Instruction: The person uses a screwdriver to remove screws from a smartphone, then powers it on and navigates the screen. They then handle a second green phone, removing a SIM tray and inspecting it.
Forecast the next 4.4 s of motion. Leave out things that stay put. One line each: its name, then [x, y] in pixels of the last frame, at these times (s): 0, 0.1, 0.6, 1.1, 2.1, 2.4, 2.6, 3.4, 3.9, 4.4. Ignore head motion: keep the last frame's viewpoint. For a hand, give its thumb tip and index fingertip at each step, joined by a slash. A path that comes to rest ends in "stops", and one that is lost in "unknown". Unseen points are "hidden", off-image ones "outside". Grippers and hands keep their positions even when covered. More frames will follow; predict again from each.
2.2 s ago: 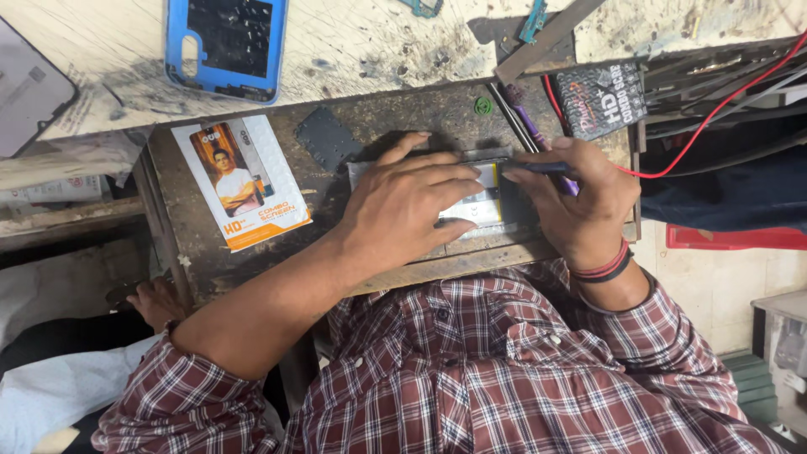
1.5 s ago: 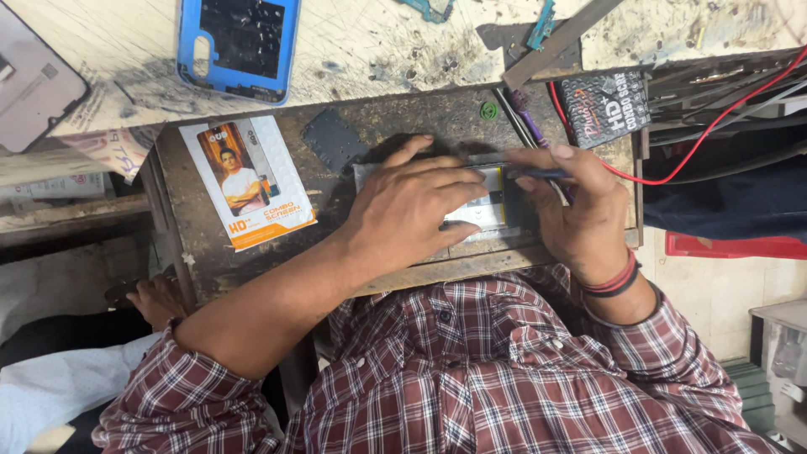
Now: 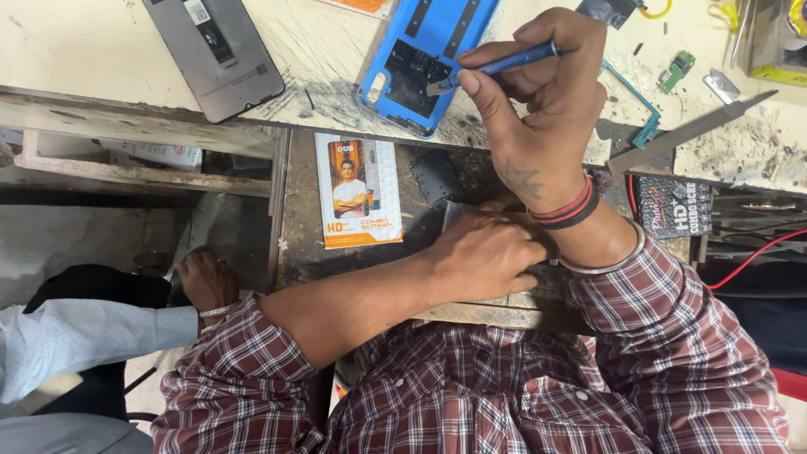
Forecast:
blue precision screwdriver: [497, 67] [497, 69] [524, 68] [662, 220] [603, 247] [602, 255] [602, 252] [647, 266] [648, 287] [643, 288]
left hand: [529, 284]/[525, 262] [528, 285]/[524, 263] [530, 290]/[528, 267] [546, 258]/[545, 221] [523, 249]/[520, 239] [527, 251]/[523, 241] [527, 249]/[523, 240] [533, 252]/[533, 245] [531, 284]/[531, 277] [535, 283]/[534, 280]
right hand: [467, 66]/[530, 43] [469, 69]/[532, 46] [495, 63]/[572, 40] [649, 210]/[723, 206] [589, 245]/[646, 240] [587, 250]/[645, 251] [586, 249]/[645, 247] [626, 262]/[697, 260] [631, 278]/[694, 275] [625, 279]/[685, 279]

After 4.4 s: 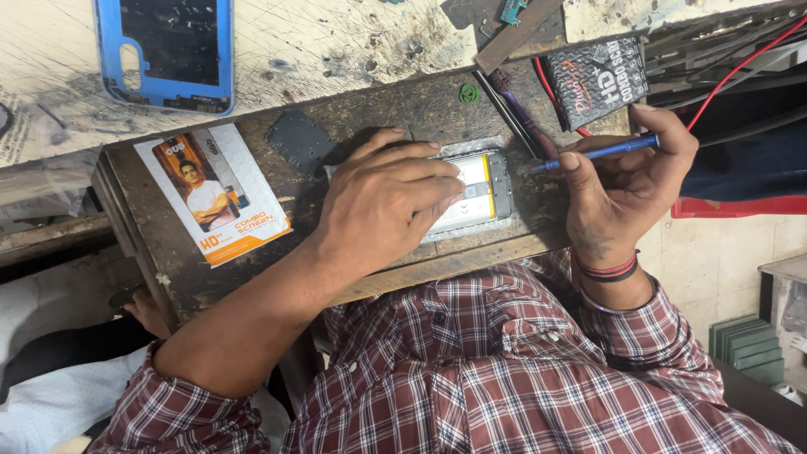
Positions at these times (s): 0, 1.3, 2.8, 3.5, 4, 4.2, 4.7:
blue precision screwdriver: [593, 154] [573, 184] [600, 178] [557, 185] [555, 191] [550, 195] [544, 202]
left hand: [455, 197]/[455, 192] [472, 204]/[473, 199] [487, 203]/[487, 197] [474, 208]/[471, 197] [467, 206]/[466, 198] [469, 207]/[464, 199] [468, 208]/[460, 199]
right hand: [569, 150]/[642, 124] [549, 179]/[594, 151] [569, 182]/[632, 149] [531, 189]/[600, 161] [530, 195]/[597, 169] [524, 198]/[590, 177] [519, 204]/[582, 183]

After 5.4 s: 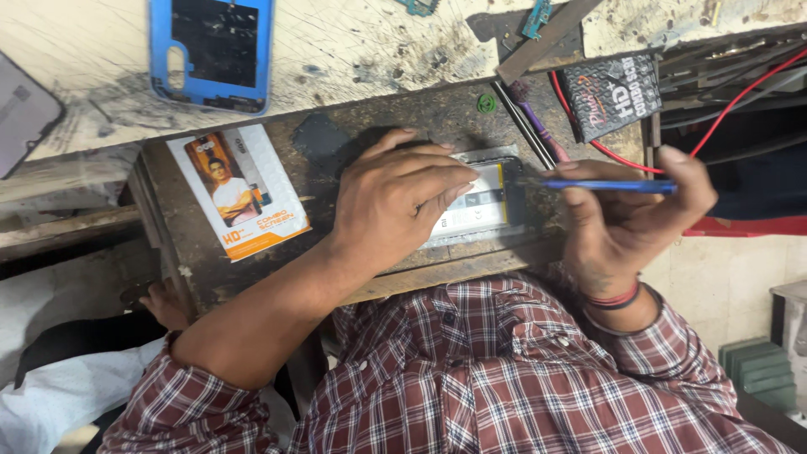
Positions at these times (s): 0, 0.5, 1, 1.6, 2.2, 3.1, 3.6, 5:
blue precision screwdriver: [603, 184] [602, 206] [570, 208] [580, 191] [654, 178] [595, 199] [587, 222] [577, 200]
left hand: [465, 189]/[470, 181] [468, 208]/[471, 202] [473, 209]/[475, 205] [478, 211]/[480, 199] [483, 214]/[480, 206] [475, 210]/[473, 203] [475, 208]/[474, 203] [477, 204]/[475, 197]
right hand: [566, 181]/[652, 165] [572, 209]/[640, 186] [552, 204]/[592, 185] [547, 197]/[576, 165] [592, 200]/[753, 169] [559, 205]/[633, 176] [566, 214]/[606, 199] [561, 205]/[607, 172]

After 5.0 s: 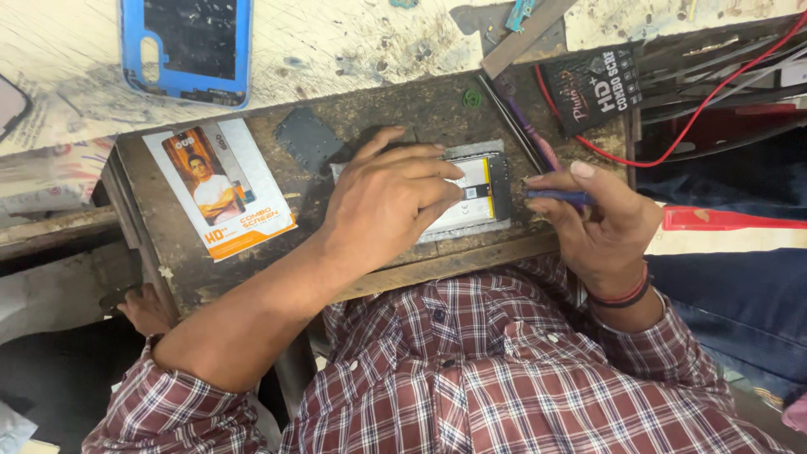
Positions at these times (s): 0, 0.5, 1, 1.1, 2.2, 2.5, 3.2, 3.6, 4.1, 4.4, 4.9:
blue precision screwdriver: [556, 195] [536, 204] [527, 208] [526, 210] [560, 208] [536, 209] [536, 208] [532, 213] [530, 214] [532, 216] [598, 164]
left hand: [451, 201]/[449, 194] [452, 207]/[448, 190] [449, 210]/[446, 193] [449, 209]/[446, 194] [451, 221]/[454, 187] [452, 222]/[455, 188] [456, 222]/[460, 188] [456, 224]/[459, 192] [454, 226]/[456, 193] [456, 224]/[457, 193] [466, 229]/[466, 194]
right hand: [540, 201]/[586, 165] [517, 205]/[586, 182] [502, 207]/[563, 192] [502, 211]/[560, 196] [531, 206]/[595, 173] [522, 215]/[550, 188] [526, 216]/[547, 181] [521, 218]/[538, 188] [517, 215]/[553, 188] [516, 218]/[551, 191] [561, 164]/[646, 127]

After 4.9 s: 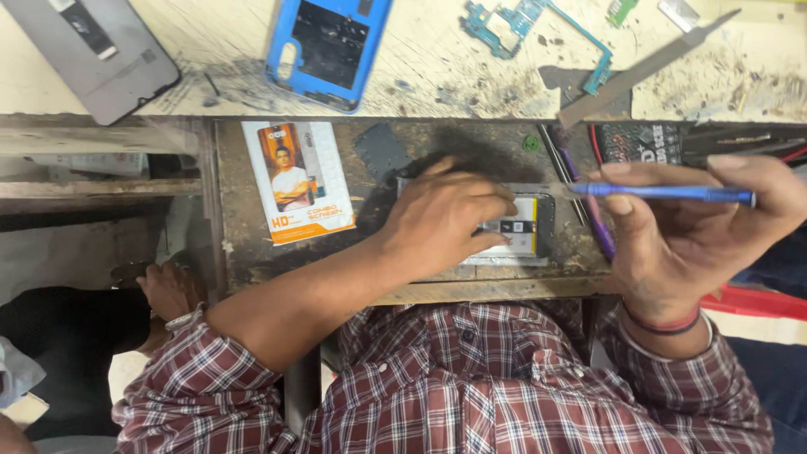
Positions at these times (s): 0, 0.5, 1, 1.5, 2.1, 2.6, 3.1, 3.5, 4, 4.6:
blue precision screwdriver: [653, 192] [469, 7] [419, 2] [586, 40] [602, 163] [595, 178] [602, 195] [636, 253] [617, 267] [599, 262]
left hand: [500, 247]/[505, 213] [495, 239]/[506, 209] [490, 233]/[489, 214] [513, 217]/[509, 196] [522, 191]/[518, 173] [515, 190]/[510, 179] [518, 213]/[514, 176] [506, 236]/[515, 191] stops
right hand: [614, 189]/[707, 161] [434, 18]/outside [381, 12]/outside [546, 53]/[645, 2] [592, 159]/[651, 133] [576, 178]/[639, 154] [581, 194]/[653, 171] [619, 249]/[680, 233] [600, 269]/[654, 247] [584, 262]/[617, 245]

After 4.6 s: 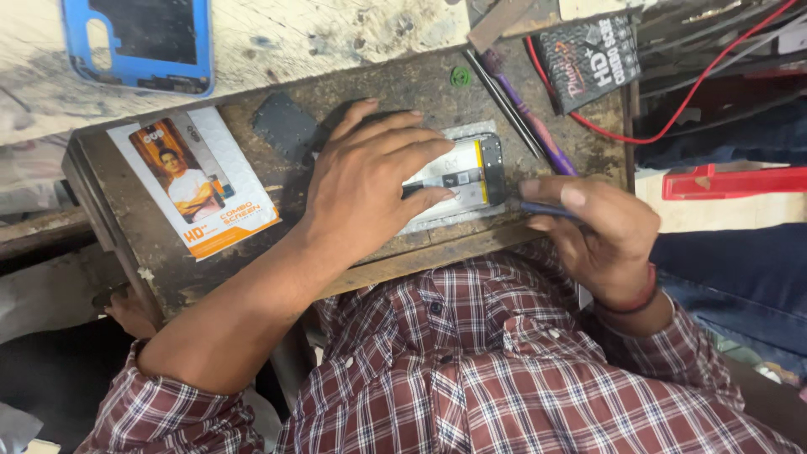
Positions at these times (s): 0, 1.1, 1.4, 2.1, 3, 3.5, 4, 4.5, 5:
blue precision screwdriver: [550, 211] [545, 207] [557, 201] [591, 144] outside outside [554, 60] [531, 78] [527, 89]
left hand: [446, 198]/[446, 145] [449, 197]/[448, 147] [447, 199]/[448, 149] [454, 193]/[452, 143] [432, 183]/[446, 140] [445, 178]/[447, 135] [453, 151]/[431, 89] [440, 134]/[428, 115] [439, 133]/[426, 117]
right hand: [536, 211]/[565, 190] [539, 202]/[547, 174] [538, 201]/[577, 166] [544, 144]/[641, 89] outside outside [543, 64]/outside [522, 81]/[584, 25] [518, 90]/[582, 40]

